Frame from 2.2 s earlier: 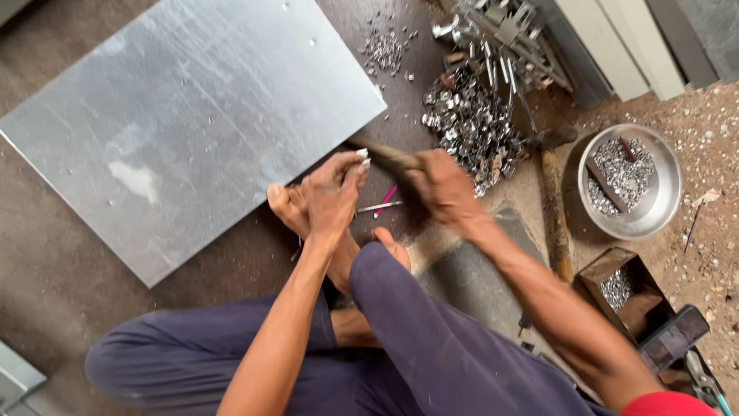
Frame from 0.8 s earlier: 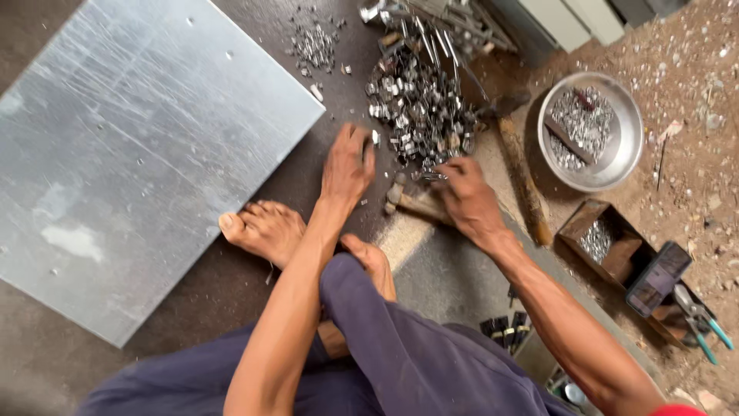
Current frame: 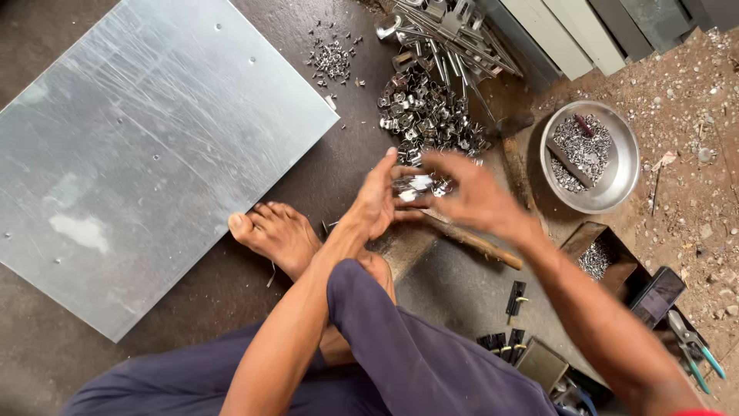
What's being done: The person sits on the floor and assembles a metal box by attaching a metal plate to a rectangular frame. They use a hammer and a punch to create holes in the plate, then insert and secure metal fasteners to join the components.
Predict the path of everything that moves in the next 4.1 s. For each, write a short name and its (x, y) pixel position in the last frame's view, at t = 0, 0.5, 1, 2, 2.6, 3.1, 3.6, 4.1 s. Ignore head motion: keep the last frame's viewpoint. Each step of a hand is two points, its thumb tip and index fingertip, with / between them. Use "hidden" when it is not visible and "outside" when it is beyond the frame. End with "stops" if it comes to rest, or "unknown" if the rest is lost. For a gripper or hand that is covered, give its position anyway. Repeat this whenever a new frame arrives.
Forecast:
galvanized metal panel: (144, 150) (144, 150) (125, 174) (121, 196) stops
steel sliding latch bolt with hasp: hidden hidden (380, 4) (250, 191) (256, 267) (209, 211) (184, 213) (176, 220)
small steel guide bracket: hidden hidden (193, 232) (201, 225) (275, 279) (228, 224) (193, 228) (206, 228)
small steel guide bracket: hidden hidden (146, 223) (146, 223) (176, 213) (202, 174) (182, 185) (154, 206)
left hand: (397, 152)/(418, 172) (183, 204)/(137, 190) (21, 256)/(58, 292) (213, 234)/(197, 233) (173, 216)/(179, 200) (129, 202)/(124, 195) (199, 280)/(193, 272) (205, 244)/(190, 234)
right hand: (440, 182)/(431, 153) (464, 20)/outside (408, 32)/(404, 21) (277, 215)/(277, 217) (292, 236)/(298, 245) (256, 203)/(255, 213) (232, 215)/(225, 210) (235, 202)/(201, 197)

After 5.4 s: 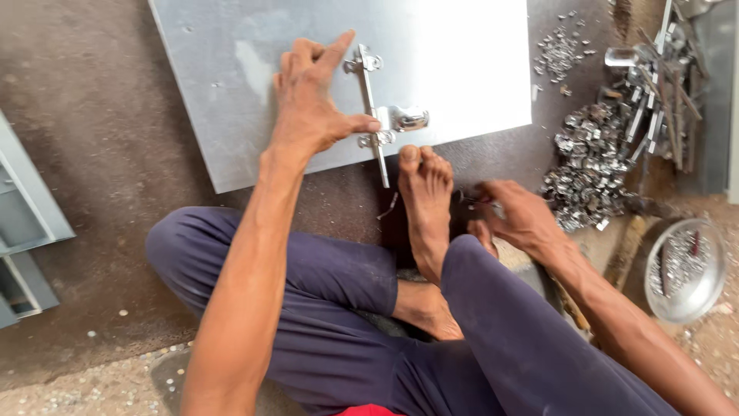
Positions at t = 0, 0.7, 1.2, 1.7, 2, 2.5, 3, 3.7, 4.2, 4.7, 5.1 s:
pink marker pen: hidden (478, 131) (405, 138) (387, 143) (382, 142) (398, 54) (381, 56) (424, 49) (455, 117) (468, 120) (431, 132)
left hand: (378, 137)/(347, 40) (382, 132)/(364, 41) (382, 131)/(364, 41) (383, 128)/(367, 38) (385, 127)/(367, 38) (380, 129)/(366, 39) (368, 123)/(366, 37) (378, 127)/(362, 42) (383, 124)/(366, 44) (390, 131)/(387, 104) (406, 139)/(404, 117)
right hand: (487, 215)/(483, 189) (467, 138)/(471, 124) (405, 144)/(402, 128) (388, 151)/(380, 137) (384, 156)/(373, 141) (397, 54)/(395, 45) (382, 59)/(375, 50) (408, 62)/(404, 57) (452, 105)/(437, 117) (459, 121)/(456, 111) (429, 136)/(428, 122)

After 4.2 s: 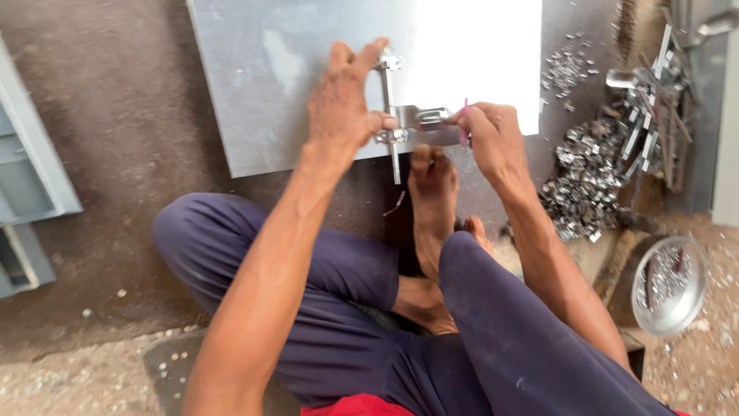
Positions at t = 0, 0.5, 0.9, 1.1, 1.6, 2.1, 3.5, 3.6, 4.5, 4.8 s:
galvanized metal panel: (365, 58) (365, 58) (365, 58) (365, 58) (365, 58) (365, 58) (423, 77) (416, 61) (410, 81) (410, 81)
round-headed steel punch: hidden hidden hidden hidden hidden hidden hidden hidden (543, 194) (444, 134)
pink marker pen: (465, 122) (479, 126) (443, 134) (441, 134) (439, 118) (504, 172) (531, 156) stops
steel sliding latch bolt with hasp: (390, 113) (388, 117) (388, 117) (388, 117) (388, 117) (391, 120) (383, 201) (383, 201) (383, 201) hidden
left hand: (395, 124)/(386, 46) (403, 131)/(403, 105) (416, 141)/(416, 119) (417, 140)/(418, 117) (415, 134)/(417, 118) (393, 110)/(382, 52) (341, 146)/(351, 143) (345, 154)/(352, 142) (520, 196)/(521, 197) (438, 138)/(439, 126)
right hand: (464, 111)/(447, 122) (470, 126)/(468, 116) (440, 139)/(440, 125) (438, 143)/(438, 128) (435, 122)/(436, 111) (499, 183)/(504, 169) (573, 118)/(576, 137) (562, 122)/(566, 137) (550, 215)/(558, 200) (528, 289)/(551, 281)

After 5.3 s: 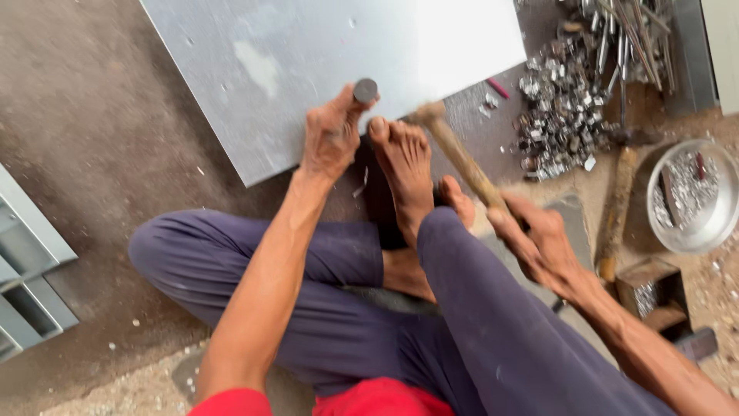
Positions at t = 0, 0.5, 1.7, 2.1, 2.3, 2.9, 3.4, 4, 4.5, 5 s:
galvanized metal panel: (333, 46) (333, 46) (333, 46) (333, 46) (333, 46) (333, 46) (333, 46) (325, 25) (331, 39) (331, 39)
wooden-handled ball-peen hammer: (471, 171) (491, 157) (491, 120) (509, 95) (510, 104) (514, 121) (496, 138) (531, 1) (403, 89) (414, 65)
round-headed steel punch: (363, 97) (363, 97) (343, 39) (406, 54) (409, 62) (408, 73) (416, 84) (190, 118) (311, 18) (343, 32)
left hand: (364, 99)/(362, 82) (366, 101)/(369, 86) (372, 59)/(367, 34) (409, 61)/(410, 47) (408, 65)/(408, 49) (407, 77)/(407, 64) (407, 77)/(412, 64) (212, 96)/(216, 88) (323, 27)/(323, 17) (345, 40)/(341, 28)
right hand: (496, 217)/(494, 198) (495, 193)/(496, 166) (494, 179)/(496, 158) (514, 165)/(509, 163) (526, 166)/(522, 152) (522, 185)/(521, 167) (505, 185)/(506, 171) (515, 75)/(529, 74) (433, 136)/(435, 108) (449, 127)/(451, 113)

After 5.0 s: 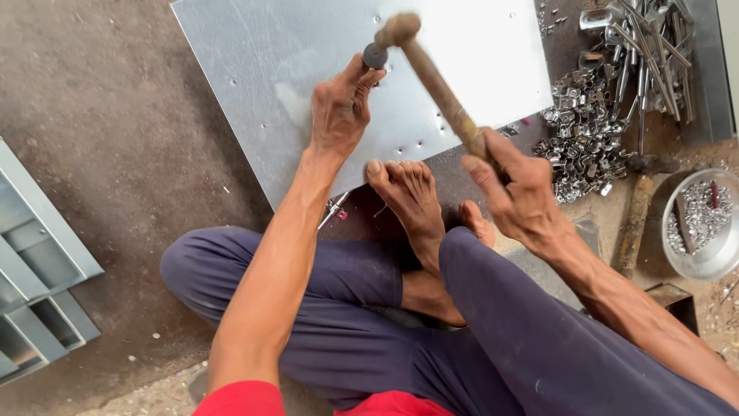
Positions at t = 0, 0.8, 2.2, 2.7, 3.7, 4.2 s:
wooden-handled ball-peen hammer: (448, 102) (484, 109) (512, 194) stops
round-headed steel punch: (375, 64) (396, 58) hidden hidden hidden hidden
steel sliding latch bolt with hasp: (335, 208) (335, 208) (335, 208) (362, 190) (315, 189) (315, 189)
small steel bracket with rivets: hidden hidden hidden hidden (298, 215) (368, 152)
left hand: (377, 71)/(373, 59) (392, 68)/(389, 50) (346, 202)/(311, 170) (344, 214)/(338, 192) (297, 225)/(291, 202) (355, 163)/(360, 149)
right hand: (481, 163)/(483, 149) (496, 167)/(497, 145) (553, 70)/(561, 56) (535, 55)/(537, 51) (556, 88)/(554, 82) (396, 152)/(394, 144)

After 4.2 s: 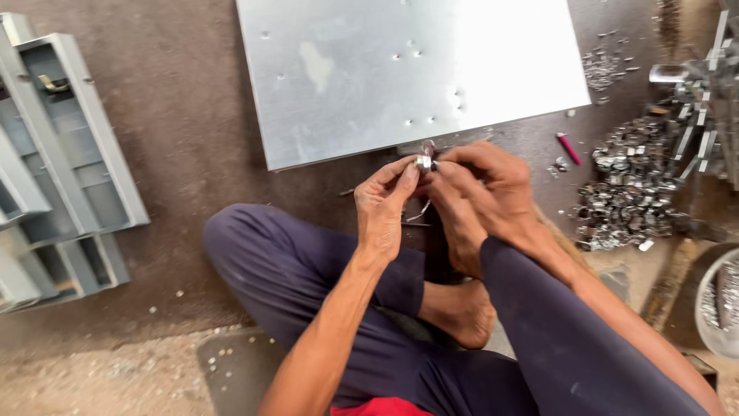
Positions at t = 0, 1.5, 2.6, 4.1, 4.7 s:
galvanized metal panel: (406, 49) (406, 49) (406, 49) (406, 49) outside
small steel bracket with rivets: (424, 163) (444, 175) (416, 117) (408, 125) hidden
left hand: (409, 171)/(415, 159) (434, 186)/(434, 168) (404, 166)/(406, 165) (401, 159)/(401, 156) (475, 102)/(485, 86)
right hand: (452, 169)/(451, 160) (451, 167)/(449, 160) (437, 115)/(429, 96) (440, 142)/(423, 100) outside

